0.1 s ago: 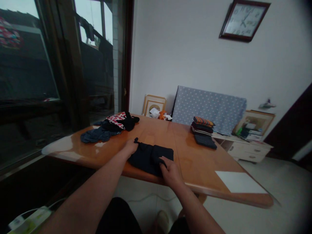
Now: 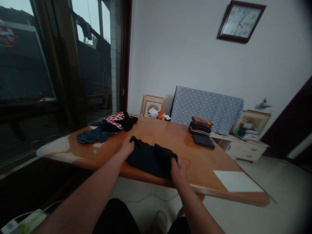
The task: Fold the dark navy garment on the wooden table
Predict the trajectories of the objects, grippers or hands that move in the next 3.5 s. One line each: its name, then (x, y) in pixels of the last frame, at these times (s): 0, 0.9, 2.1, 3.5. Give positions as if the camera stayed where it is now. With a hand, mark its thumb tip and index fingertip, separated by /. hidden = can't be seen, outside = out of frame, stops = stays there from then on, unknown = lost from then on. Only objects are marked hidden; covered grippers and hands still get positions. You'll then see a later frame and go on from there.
dark navy shirt: (151, 159) (149, 156) (156, 158) (162, 161)
right hand: (173, 159)/(170, 155) (182, 158)/(181, 157) (188, 163)/(190, 158) (185, 169)/(185, 162)

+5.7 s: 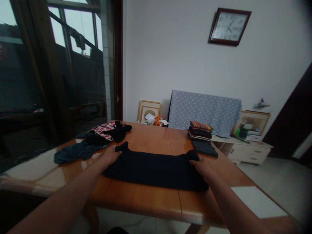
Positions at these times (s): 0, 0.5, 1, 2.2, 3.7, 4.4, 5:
dark navy shirt: (156, 170) (159, 159) (159, 160) (157, 176) (156, 189) (160, 183) (156, 184)
left hand: (121, 152)/(120, 152) (125, 143)/(122, 141) (128, 145)/(126, 144) (99, 178)/(101, 178) (108, 186)/(102, 192) (133, 151)/(132, 147) (132, 153)/(133, 148)
right hand: (192, 162)/(191, 161) (191, 153)/(191, 155) unknown

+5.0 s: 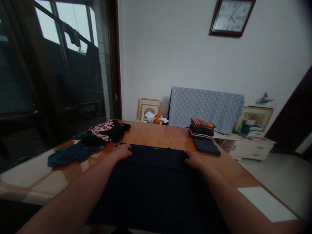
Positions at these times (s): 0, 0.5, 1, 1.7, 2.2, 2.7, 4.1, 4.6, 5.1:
dark navy shirt: (155, 185) (156, 184) (157, 184) (157, 185) (157, 186) (157, 188) (156, 187) (157, 190) (158, 192)
left hand: (130, 154)/(131, 149) (133, 155)/(134, 150) (135, 156)/(137, 149) (135, 155)/(137, 153) (121, 172)/(124, 169) (112, 189)/(116, 184) (124, 182)/(118, 172) (114, 194)/(113, 178) (116, 198)/(114, 191)
right hand: (188, 162)/(184, 154) (187, 160)/(184, 154) (187, 161)/(184, 154) (187, 160)/(185, 158) (199, 183)/(196, 179) (219, 206)/(214, 200) (201, 185)/(203, 185) unknown

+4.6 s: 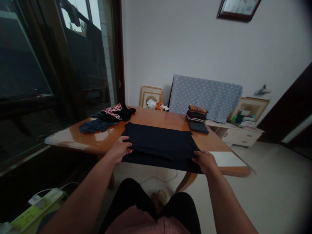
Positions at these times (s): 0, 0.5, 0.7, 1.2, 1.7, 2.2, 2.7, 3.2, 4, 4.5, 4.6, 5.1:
dark navy shirt: (158, 146) (159, 148) (158, 147) (157, 148) (157, 150) (157, 148) (158, 143) (158, 144) (158, 136) stops
left hand: (132, 144)/(130, 138) (132, 149)/(130, 147) (133, 142)/(130, 141) (141, 139)/(138, 134) (133, 125)/(136, 123) (133, 125)/(134, 125) (134, 119)/(134, 118) (143, 123)/(140, 121) (131, 139)/(134, 134) (135, 144)/(139, 142) (135, 143)/(139, 142) (136, 143)/(137, 145)

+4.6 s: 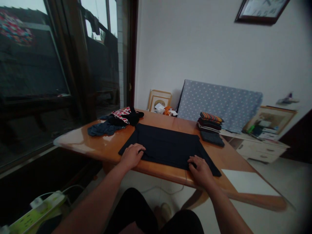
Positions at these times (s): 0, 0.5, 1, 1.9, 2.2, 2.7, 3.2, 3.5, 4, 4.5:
left hand: (142, 153)/(146, 151) (144, 152)/(144, 154) (145, 151)/(141, 154) (146, 154)/(145, 151) (145, 156)/(145, 154) (160, 161)/(164, 159) (161, 161)/(161, 162) stops
right hand: (191, 166)/(188, 163) (193, 165)/(190, 165) (195, 162)/(194, 161) (191, 163)/(190, 161) (190, 163)/(191, 166) (187, 165)/(187, 168) (187, 165)/(187, 168) (188, 165)/(189, 169) (190, 164)/(191, 168) (192, 163)/(192, 168)

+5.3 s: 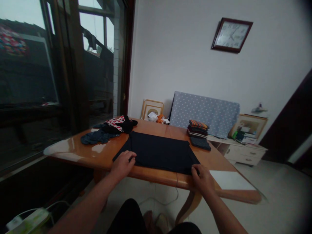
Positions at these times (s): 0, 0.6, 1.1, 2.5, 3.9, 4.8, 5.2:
left hand: (133, 159)/(136, 157) (117, 160)/(121, 159) (123, 161)/(130, 156) (125, 160)/(134, 153) (134, 144)/(136, 146) (138, 139)/(135, 140) (134, 139)/(133, 139)
right hand: (194, 169)/(193, 167) (204, 172)/(201, 162) (203, 175)/(195, 163) (198, 170)/(194, 166) (192, 153)/(188, 153) (186, 145)/(186, 147) (189, 147)/(189, 149)

